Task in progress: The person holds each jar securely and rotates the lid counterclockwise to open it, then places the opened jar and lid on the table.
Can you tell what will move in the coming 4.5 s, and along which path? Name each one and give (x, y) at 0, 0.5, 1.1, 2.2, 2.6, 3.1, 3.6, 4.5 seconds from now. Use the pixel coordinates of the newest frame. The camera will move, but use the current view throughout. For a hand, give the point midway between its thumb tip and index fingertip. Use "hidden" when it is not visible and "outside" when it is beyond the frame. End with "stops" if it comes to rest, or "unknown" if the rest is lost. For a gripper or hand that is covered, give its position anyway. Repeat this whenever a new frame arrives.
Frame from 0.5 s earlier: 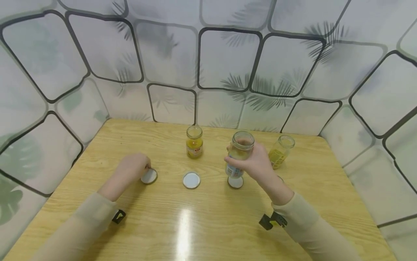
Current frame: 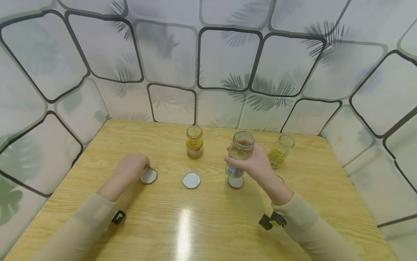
glass jar with blue label: (239, 154) (238, 152) (217, 129) (171, 155) (168, 157) (164, 152) (154, 140) (153, 140)
right hand: (228, 152) (226, 149) (206, 127) (162, 155) (160, 157) (164, 157) (162, 147) (186, 163)

